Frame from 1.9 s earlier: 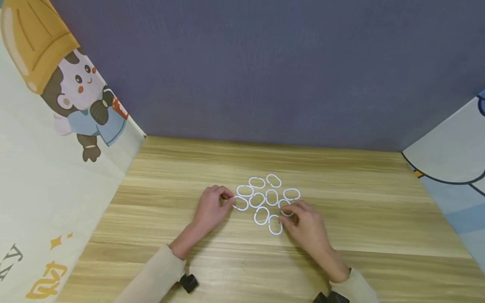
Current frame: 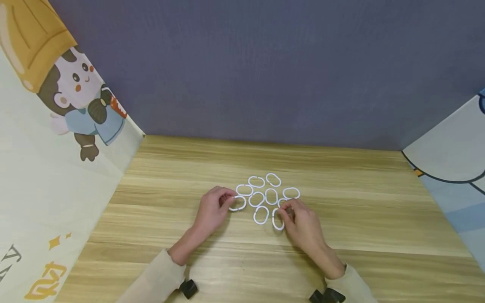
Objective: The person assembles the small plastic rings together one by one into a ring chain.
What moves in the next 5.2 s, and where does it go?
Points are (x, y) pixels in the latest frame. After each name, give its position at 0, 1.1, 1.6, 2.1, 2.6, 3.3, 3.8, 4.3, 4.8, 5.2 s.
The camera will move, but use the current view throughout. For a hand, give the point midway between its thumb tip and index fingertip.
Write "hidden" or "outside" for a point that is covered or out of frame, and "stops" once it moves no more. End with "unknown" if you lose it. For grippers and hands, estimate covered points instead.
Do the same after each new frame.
white plastic oval ring: (237, 203) (255, 210) (258, 214) (258, 216) (259, 216) (256, 213) (251, 216) (245, 213) stops
white plastic oval ring: (278, 220) (268, 218) (267, 217) (267, 211) (265, 209) (261, 206) (257, 209) (248, 205) stops
left hand: (237, 199) (251, 210) (254, 214) (254, 216) (255, 224) (253, 215) (251, 211) (243, 207) stops
right hand: (282, 213) (272, 211) (272, 211) (276, 207) (276, 209) (272, 211) (267, 215) (270, 213) stops

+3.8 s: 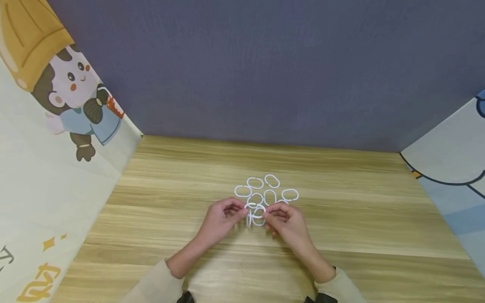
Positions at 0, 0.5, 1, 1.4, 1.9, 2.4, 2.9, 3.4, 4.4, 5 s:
white plastic oval ring: (255, 210) (247, 207) (246, 207) (246, 207) (246, 209) (246, 209) (249, 211) stops
white plastic oval ring: (259, 217) (259, 217) (259, 217) (259, 217) (263, 221) (271, 210) (269, 207) (263, 210) (260, 212) (262, 203)
left hand: (249, 213) (242, 209) (240, 210) (240, 210) (240, 211) (240, 211) (243, 213) stops
right hand: (266, 217) (269, 214) (268, 213) (267, 212) (269, 214) (278, 205) (278, 201) (271, 202) (268, 206) (271, 200)

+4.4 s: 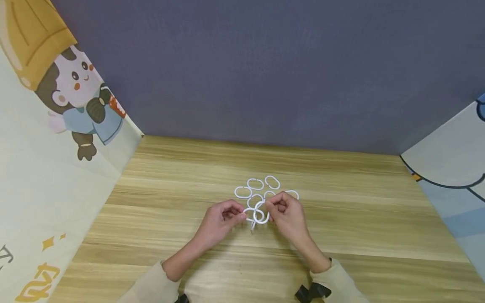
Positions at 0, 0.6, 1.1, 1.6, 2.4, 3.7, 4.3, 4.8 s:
white plastic oval ring: (261, 212) (263, 204) (263, 201) (259, 207) (257, 211) (254, 213) stops
right hand: (269, 206) (271, 201) (273, 205) (270, 213) (267, 218) (289, 211) (291, 213) (291, 215)

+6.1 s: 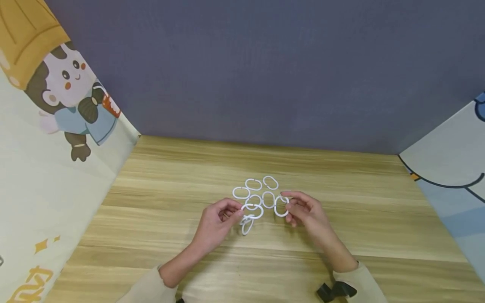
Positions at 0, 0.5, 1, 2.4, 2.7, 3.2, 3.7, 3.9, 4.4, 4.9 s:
white plastic oval ring: (247, 226) (248, 227) (249, 229) (257, 233) (257, 231) (258, 228) (266, 228) stops
white plastic oval ring: (247, 220) (248, 221) (248, 223) (252, 227) (253, 224) (257, 221) (259, 226) (258, 226) (256, 228) (254, 229)
white plastic oval ring: (252, 211) (253, 212) (254, 213) (252, 217) (253, 215) (254, 215) (261, 218) (259, 219) (255, 221) (250, 224)
white plastic oval ring: (282, 206) (276, 204) (264, 209) (263, 211) (268, 207) (268, 205) (265, 208) (263, 209) (259, 214) (257, 216)
right hand: (286, 203) (282, 201) (270, 207) (270, 209) (276, 207) (278, 209) (274, 214) (272, 216) (268, 222) (271, 221)

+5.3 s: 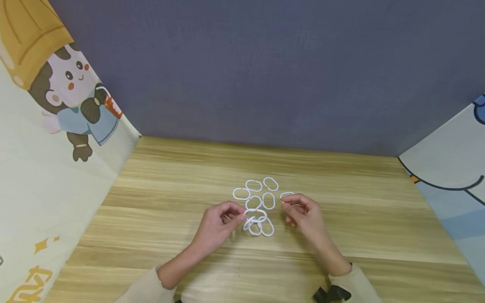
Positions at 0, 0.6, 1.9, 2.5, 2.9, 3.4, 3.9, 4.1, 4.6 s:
white plastic oval ring: (288, 198) (289, 195) (289, 196) (292, 197) (291, 196) (287, 195) (284, 193) (279, 196) (271, 203)
right hand: (285, 206) (296, 192) (296, 192) (299, 193) (298, 193) (293, 194) (289, 193) (285, 196) (275, 203)

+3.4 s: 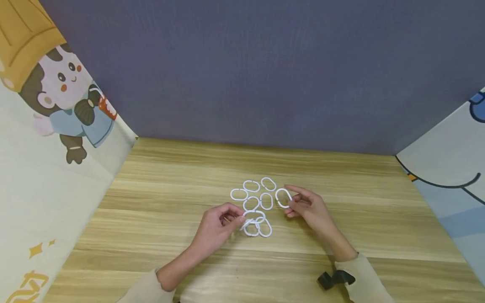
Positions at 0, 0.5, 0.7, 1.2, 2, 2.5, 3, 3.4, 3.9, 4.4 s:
white plastic oval ring: (254, 217) (254, 216) (254, 216) (255, 217) (252, 215) (247, 220) (251, 224) (255, 227) (253, 223) (247, 229)
white plastic oval ring: (283, 198) (280, 196) (275, 199) (266, 206) (266, 214) (262, 220) (262, 221) (261, 222) (259, 224) (250, 223)
left hand: (247, 220) (247, 219) (247, 219) (248, 220) (243, 219) (242, 220) (245, 221) (250, 228) (252, 229) (244, 224)
right hand: (290, 197) (286, 196) (281, 199) (271, 206) (270, 208) (267, 214) (266, 216) (266, 217) (263, 220) (270, 219)

